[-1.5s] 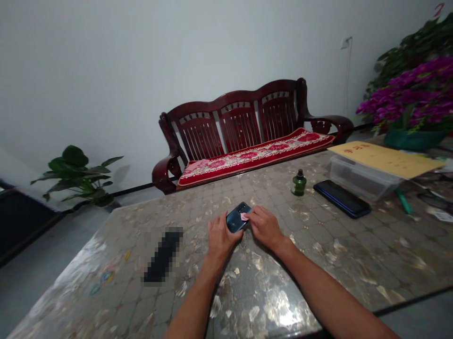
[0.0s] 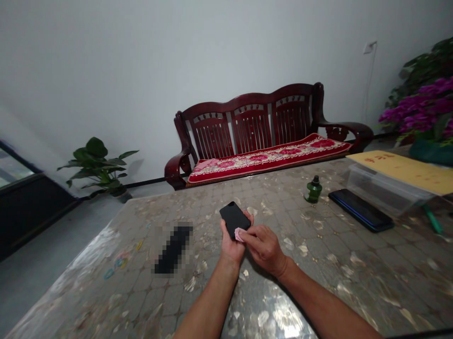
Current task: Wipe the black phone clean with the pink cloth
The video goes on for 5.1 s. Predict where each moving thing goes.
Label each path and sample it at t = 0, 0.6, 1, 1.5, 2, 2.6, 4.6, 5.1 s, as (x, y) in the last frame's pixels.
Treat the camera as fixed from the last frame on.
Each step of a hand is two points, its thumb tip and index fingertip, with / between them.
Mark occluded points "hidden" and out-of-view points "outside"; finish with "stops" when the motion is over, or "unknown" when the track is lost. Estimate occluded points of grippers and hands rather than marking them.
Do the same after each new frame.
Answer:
black smartphone: (235, 219) (233, 220) (233, 219) (230, 221) (236, 225) (246, 227) hidden (247, 225)
small pink cloth: (240, 234) (237, 239) (235, 241) (248, 227) (247, 226) (265, 220) (256, 223) (256, 224)
left hand: (225, 215)/(238, 208) (224, 216)/(236, 209) (225, 216)/(236, 209) (227, 223)/(237, 213) (233, 224)/(243, 221) (237, 220)/(255, 224) unknown
right hand: (247, 239)/(237, 233) (243, 245)/(234, 241) (241, 247)/(233, 243) (257, 231)/(248, 225) (257, 229)/(246, 225) (262, 218)/(259, 216) (254, 224)/(253, 225) (254, 225)/(253, 225)

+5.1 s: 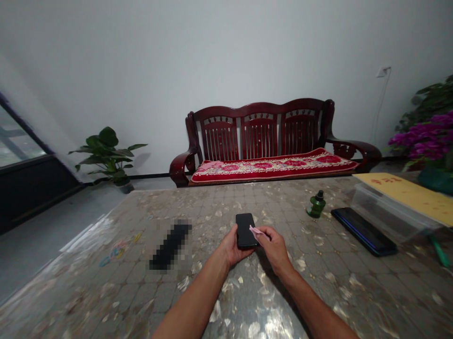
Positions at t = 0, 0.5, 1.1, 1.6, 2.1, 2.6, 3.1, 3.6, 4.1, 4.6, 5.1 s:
small pink cloth: (256, 231) (253, 234) (249, 240) (242, 248) (242, 250) (244, 247) (245, 246) (256, 219) (246, 212) stops
left hand: (241, 225)/(250, 230) (246, 258)/(247, 236) (241, 255)/(242, 240) (245, 249)/(240, 241) (245, 249)/(241, 241) (243, 250)/(240, 241) (243, 251)/(240, 244) (239, 252)/(243, 240) (243, 252)/(247, 251) stops
right hand: (255, 232)/(253, 232) (254, 235)/(251, 236) (250, 240)/(246, 243) (247, 247)/(242, 251) (248, 249)/(241, 253) (249, 247)/(243, 251) (249, 245)/(244, 250) (255, 221)/(253, 222) (248, 212)/(247, 214) stops

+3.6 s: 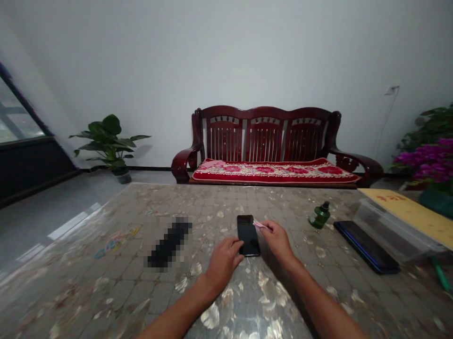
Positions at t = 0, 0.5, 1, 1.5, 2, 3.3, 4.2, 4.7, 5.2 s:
small pink cloth: (259, 224) (249, 216) (246, 216) (245, 215) (240, 216) (239, 222) (243, 218) (247, 219) (249, 222)
left hand: (239, 257)/(244, 244) (244, 257)/(247, 256) stops
right hand: (259, 226)/(255, 227) (251, 216)/(249, 218) (250, 217)/(248, 218) (248, 217)/(246, 218) (245, 216)/(242, 218) (244, 223)/(240, 225) (247, 219)/(244, 221) (251, 219)/(247, 222) (252, 221)/(250, 224)

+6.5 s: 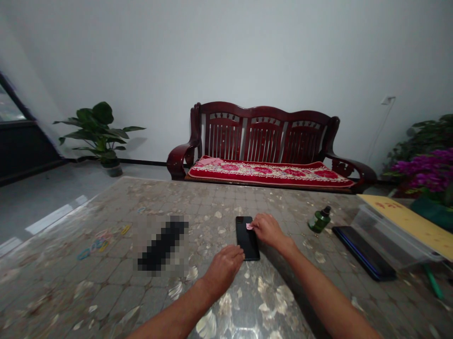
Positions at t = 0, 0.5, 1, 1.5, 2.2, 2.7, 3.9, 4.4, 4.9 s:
small pink cloth: (249, 226) (249, 222) (245, 231) (239, 225) (244, 227) (247, 229) (245, 236) (250, 240) (274, 235)
left hand: (242, 259)/(246, 258) (241, 259)/(246, 259) (242, 258)/(246, 260) (241, 258)/(246, 260) (242, 259)/(246, 260) (241, 258)/(246, 259) (242, 259)/(246, 261) (243, 259)/(244, 262) (232, 228)/(251, 221)
right hand: (255, 228)/(251, 229) (254, 225)/(250, 227) (251, 230)/(246, 233) (243, 228)/(239, 230) (248, 229)/(245, 232) (252, 230)/(247, 233) (251, 236)/(246, 240) (253, 240)/(250, 243) (271, 232)/(268, 229)

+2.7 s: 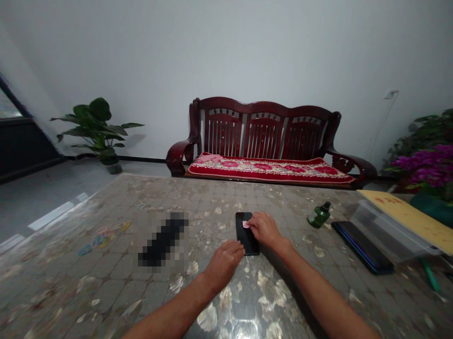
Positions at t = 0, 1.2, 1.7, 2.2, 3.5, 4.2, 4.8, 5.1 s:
small pink cloth: (246, 224) (245, 231) (250, 235) (273, 230) (269, 223) (254, 231) (258, 229) (254, 232)
left hand: (240, 253)/(246, 254) (241, 253)/(245, 255) (243, 253)/(244, 256) (231, 224)/(251, 217) (237, 248)/(231, 229) stops
right hand: (251, 225)/(247, 228) (251, 231)/(246, 235) (252, 235)/(250, 238) (271, 227)/(268, 224) (269, 223)/(267, 223) (261, 233)/(256, 235) (263, 232)/(258, 234) (261, 235)/(256, 237)

